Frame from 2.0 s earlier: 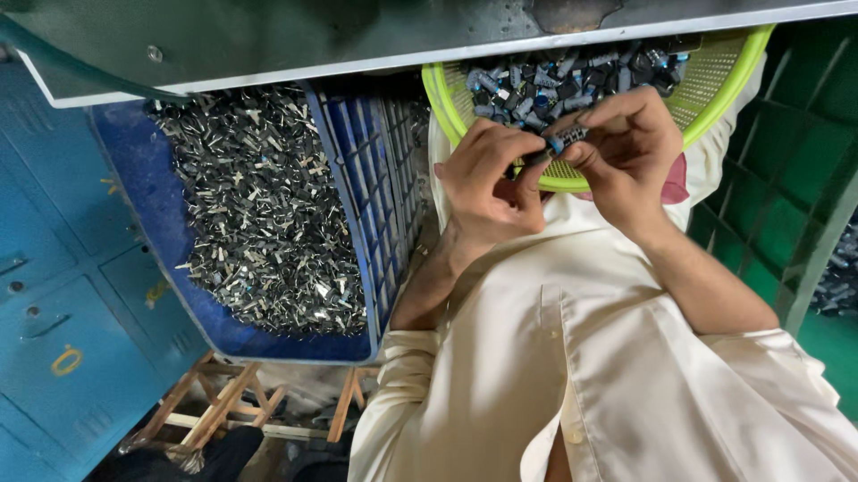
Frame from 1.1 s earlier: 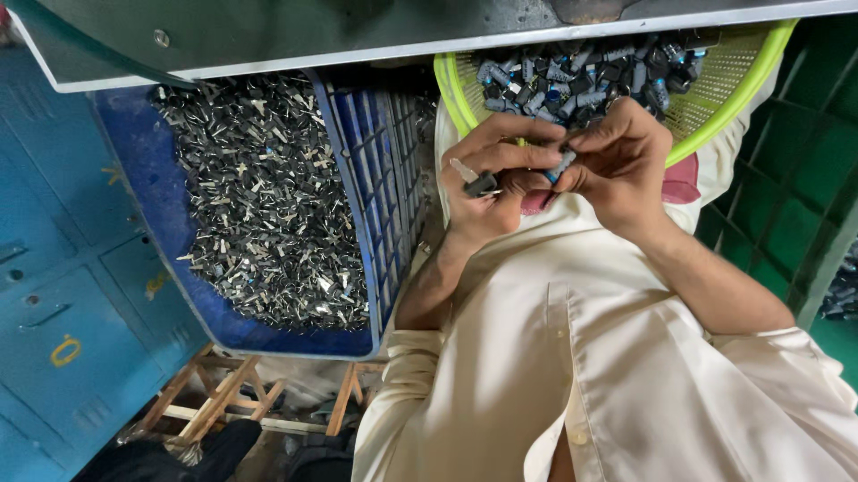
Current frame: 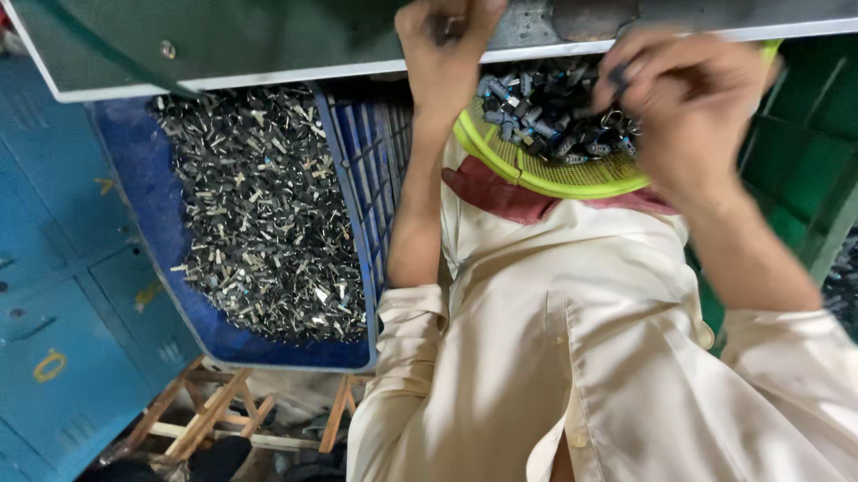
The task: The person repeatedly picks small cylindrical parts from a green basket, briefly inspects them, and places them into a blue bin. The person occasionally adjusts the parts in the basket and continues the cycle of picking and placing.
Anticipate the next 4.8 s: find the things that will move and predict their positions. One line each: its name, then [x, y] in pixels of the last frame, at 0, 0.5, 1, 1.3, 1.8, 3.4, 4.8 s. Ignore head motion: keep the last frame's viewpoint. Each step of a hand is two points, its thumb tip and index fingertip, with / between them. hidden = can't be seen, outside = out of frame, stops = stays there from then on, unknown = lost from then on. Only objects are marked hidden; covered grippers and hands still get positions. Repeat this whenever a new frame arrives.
black-headed keys on ring: [446, 27] [458, 28] [453, 117] [450, 182] [487, 181] hidden hidden
left hand: [496, 4]/[462, 34] [484, 18]/[466, 33] [412, 18]/[420, 74] [511, 162]/[504, 172] [525, 155]/[515, 148] [605, 134]/[601, 114] [535, 157]/[524, 151]

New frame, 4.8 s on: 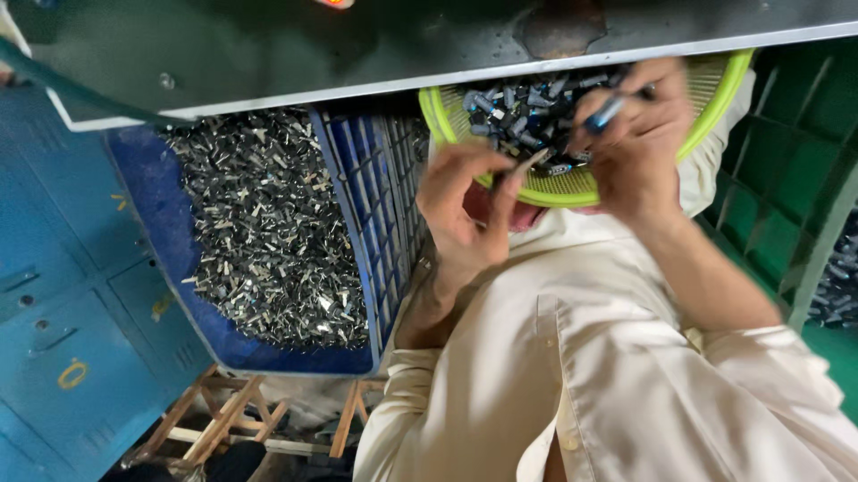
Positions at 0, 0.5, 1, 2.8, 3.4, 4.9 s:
black-headed keys on ring: [515, 170] [465, 207] hidden hidden hidden hidden
black-headed keys on ring: hidden hidden hidden hidden [530, 173] [472, 200]
left hand: [516, 170]/[504, 164] [443, 196]/[471, 196] [485, 191]/[483, 172] [542, 153]/[543, 142] [531, 173]/[529, 164] [484, 198]/[500, 196]
right hand: [610, 115]/[637, 92] [593, 32]/[595, 29] [534, 135]/[533, 121] [589, 63]/[586, 37] [574, 164]/[591, 140] [587, 73]/[603, 43]

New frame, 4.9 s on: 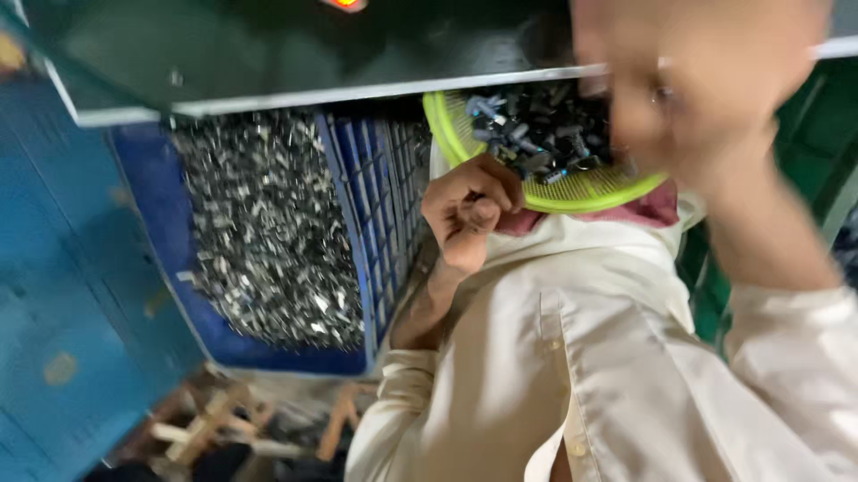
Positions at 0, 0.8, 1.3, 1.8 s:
black-headed keys on ring: [473, 204] [322, 286] hidden hidden
left hand: [485, 202]/[501, 201] [455, 225]/[479, 220] [532, 174]/[526, 164] [581, 160]/[585, 157]
right hand: [588, 83]/[605, 55] [565, 152]/[592, 133] unknown

